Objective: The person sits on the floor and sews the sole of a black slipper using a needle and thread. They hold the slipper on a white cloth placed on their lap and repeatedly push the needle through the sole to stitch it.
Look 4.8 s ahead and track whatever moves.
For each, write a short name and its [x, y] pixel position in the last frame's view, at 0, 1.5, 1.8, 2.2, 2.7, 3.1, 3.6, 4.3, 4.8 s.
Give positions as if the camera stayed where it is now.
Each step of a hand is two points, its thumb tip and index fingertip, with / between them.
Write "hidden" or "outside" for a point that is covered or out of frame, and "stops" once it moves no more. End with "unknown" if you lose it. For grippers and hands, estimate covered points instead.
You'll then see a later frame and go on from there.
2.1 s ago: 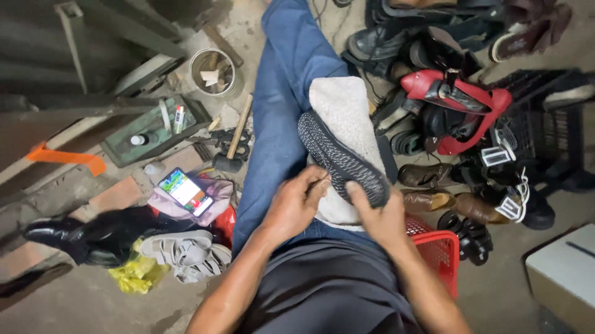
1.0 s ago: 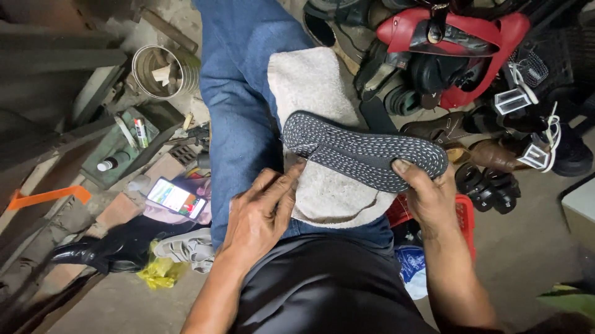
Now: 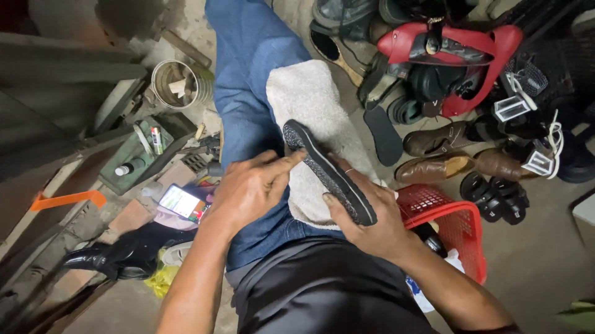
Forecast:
black slipper sole with white stitching: [329, 173] [281, 211] [284, 209] [294, 205] [295, 192] [288, 192] [305, 177] [309, 170] [305, 165]
dark-handled sewing awl: hidden hidden hidden hidden [271, 171] [233, 187] [271, 174] [272, 183] [269, 171]
white sewing thread: hidden [283, 178] [292, 191] [293, 177] [286, 172] [280, 169] [278, 160] [282, 163] [275, 152]
left hand: [281, 170]/[305, 159] [260, 186]/[266, 190] [264, 183]/[270, 188] [273, 179]/[273, 190] [280, 174]/[266, 175] [258, 188]/[231, 192] [280, 182]/[264, 178] [282, 176]/[277, 182] [279, 169]/[276, 165]
right hand: [324, 196]/[331, 160] [300, 185]/[289, 178] [306, 200]/[299, 202] [306, 181]/[287, 167] [307, 175]/[272, 160] [315, 183]/[307, 178] [318, 217]/[320, 173] [323, 197]/[321, 160] [320, 194]/[318, 155]

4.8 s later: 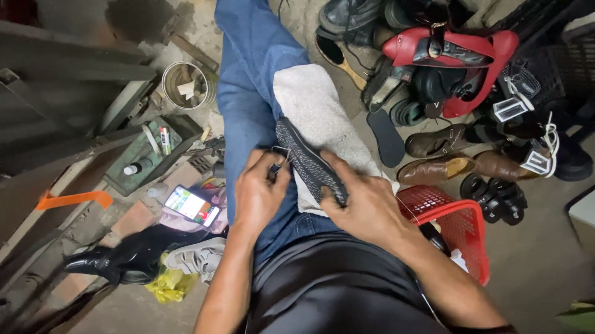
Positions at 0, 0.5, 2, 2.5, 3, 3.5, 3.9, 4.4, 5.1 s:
black slipper sole with white stitching: [311, 162] [305, 171] [301, 170] [342, 155] [347, 154] [346, 154] [328, 162] [285, 178] [287, 180]
dark-handled sewing awl: [275, 169] [280, 188] [283, 190] [281, 160] [303, 155] [303, 155] hidden hidden hidden
white sewing thread: [282, 150] [362, 150] [297, 181] hidden hidden hidden hidden hidden [302, 179]
left hand: [285, 167]/[283, 163] [297, 185]/[299, 179] [288, 191]/[294, 180] [276, 176]/[280, 163] [294, 178]/[307, 159] [289, 181]/[305, 161] [278, 174]/[298, 161] [257, 173]/[272, 164] [263, 171]/[273, 165]
right hand: [326, 190]/[324, 153] [418, 148]/[407, 142] [319, 223]/[320, 194] [360, 167]/[365, 167] [369, 163]/[370, 165] [368, 165]/[371, 169] [334, 189]/[335, 165] [331, 197]/[327, 192] [313, 183]/[305, 180]

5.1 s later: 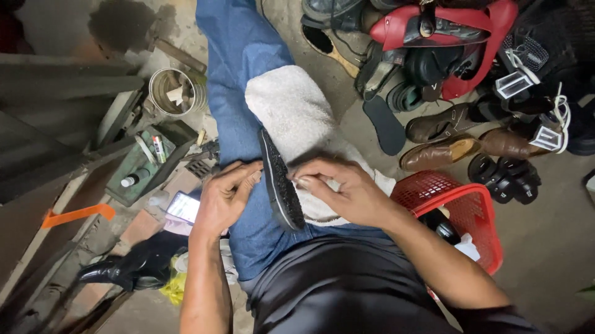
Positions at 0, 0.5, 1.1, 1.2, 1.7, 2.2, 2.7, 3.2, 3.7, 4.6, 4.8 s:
black slipper sole with white stitching: [281, 181] [275, 189] [271, 183] [271, 183] [272, 181] [286, 173] [294, 167] [310, 161] [307, 160] [317, 158] [314, 158]
dark-handled sewing awl: hidden hidden hidden hidden hidden [260, 185] [274, 173] [273, 184] [273, 177] [274, 164] [281, 161]
white sewing thread: [292, 180] [281, 184] [280, 157] [280, 159] [291, 167] [302, 175] [280, 156] [282, 158] [282, 162] [284, 155] [290, 154]
left hand: [256, 174]/[265, 166] [261, 171]/[272, 166] [259, 164]/[263, 178] [256, 163]/[263, 177] [254, 172]/[255, 176] [280, 193]/[255, 189] [287, 178]/[270, 173] [284, 179]/[288, 181] [285, 187]/[287, 198] [274, 165]/[277, 152] [283, 163]/[286, 157]
right hand: [303, 182]/[295, 181] [291, 187]/[285, 188] [287, 161]/[278, 150] [289, 164]/[279, 153] [295, 161]/[278, 137] [316, 175]/[313, 173] [310, 200]/[313, 147] [321, 172]/[311, 154] [315, 172]/[310, 157] [331, 171]/[358, 191] [328, 172]/[355, 195]

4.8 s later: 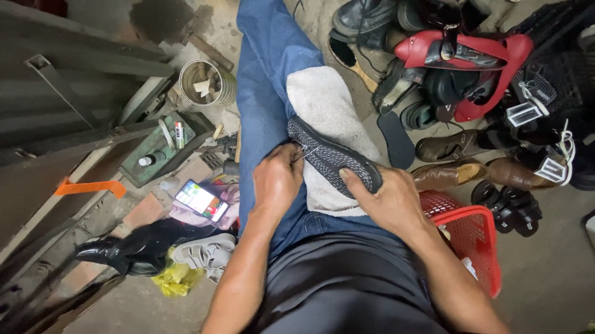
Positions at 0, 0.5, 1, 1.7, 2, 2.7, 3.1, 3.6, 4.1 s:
black slipper sole with white stitching: [334, 157] [320, 166] [314, 172] [320, 174] [324, 167] [355, 153] [352, 154] [352, 157] [328, 167]
dark-handled sewing awl: [297, 159] [288, 179] [285, 184] [299, 172] [306, 162] [307, 160] [313, 160] [311, 161] hidden
white sewing thread: [306, 153] [299, 159] [302, 173] [353, 174] [358, 191] [313, 154] hidden hidden hidden
left hand: [298, 161]/[301, 155] [300, 177]/[302, 173] [298, 180]/[304, 176] [304, 177]/[306, 183] [311, 170]/[313, 172] [300, 184]/[307, 166] [303, 184]/[315, 165] [296, 186]/[313, 167] [287, 172]/[307, 161]
right hand: [347, 171]/[368, 197] [387, 172]/[391, 176] [320, 157]/[315, 149] [346, 230]/[349, 174] [351, 216]/[353, 201] [378, 159]/[379, 163] [372, 161]/[373, 165] [361, 174]/[367, 172] [323, 189]/[331, 165]

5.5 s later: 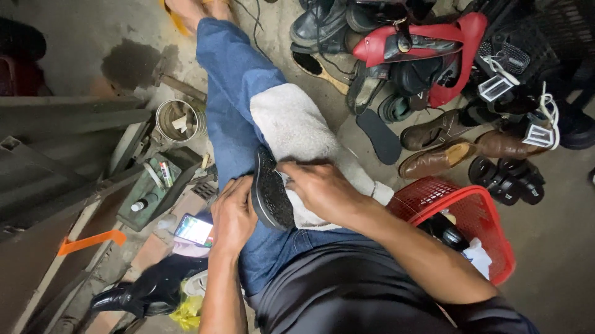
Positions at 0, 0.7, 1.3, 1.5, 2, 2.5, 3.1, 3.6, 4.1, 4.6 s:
black slipper sole with white stitching: [271, 189] [272, 192] [297, 174] [309, 167] [308, 169] [313, 167] [322, 165] [322, 171] [311, 179] [318, 176]
dark-handled sewing awl: hidden [227, 215] [270, 186] [270, 186] [283, 223] [278, 178] [282, 186] [282, 187] [285, 195] [300, 196]
white sewing thread: hidden [245, 191] [278, 175] [281, 175] [278, 193] [276, 168] [293, 172] [370, 146] [344, 179] [300, 178]
left hand: [254, 180]/[261, 189] [249, 212]/[230, 226] [296, 193]/[270, 188] [283, 191]/[267, 184] [293, 203]/[285, 230] [283, 179]/[279, 176] [289, 179]/[285, 181] [288, 191]/[288, 186] [294, 194]/[301, 194] [307, 191]/[309, 203]
right hand: [291, 184]/[282, 173] [303, 184]/[305, 187] [321, 212]/[316, 145] [309, 181]/[318, 148] [319, 175]/[336, 193] [331, 180]/[352, 195] [340, 185]/[349, 183] [442, 115]/[444, 132] [356, 216]/[334, 170] [368, 207]/[365, 203]

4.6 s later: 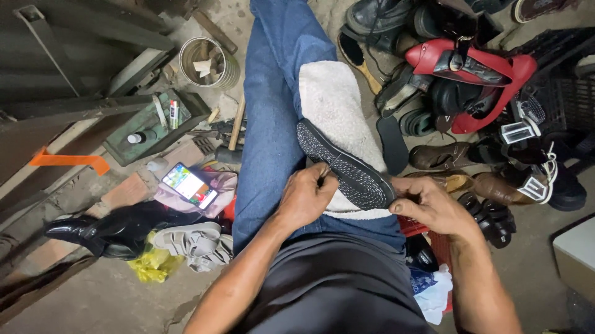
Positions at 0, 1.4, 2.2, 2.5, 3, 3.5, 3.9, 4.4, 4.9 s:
black slipper sole with white stitching: [346, 166] [363, 150] [362, 150] [352, 159] [319, 164] [293, 167] [284, 167] [286, 164] [294, 167]
dark-handled sewing awl: [321, 181] [330, 152] [328, 153] hidden hidden hidden hidden hidden hidden
white sewing thread: [327, 162] hidden hidden hidden [305, 158] [336, 138] [363, 117] [318, 150] [301, 149]
left hand: [330, 178]/[327, 190] [321, 173]/[331, 157] [309, 180]/[332, 159] [299, 180]/[319, 166] [285, 160]/[307, 155] [275, 153]/[292, 154] [273, 154]/[287, 155] [273, 154]/[285, 152] [278, 156]/[290, 155]
right hand: [390, 208]/[382, 204] [385, 159]/[388, 157] [380, 160]/[385, 159] [354, 180]/[359, 176] [309, 215]/[327, 161] [336, 157]/[334, 130] [366, 141]/[366, 131] [321, 155]/[327, 157] [312, 158]/[303, 145]

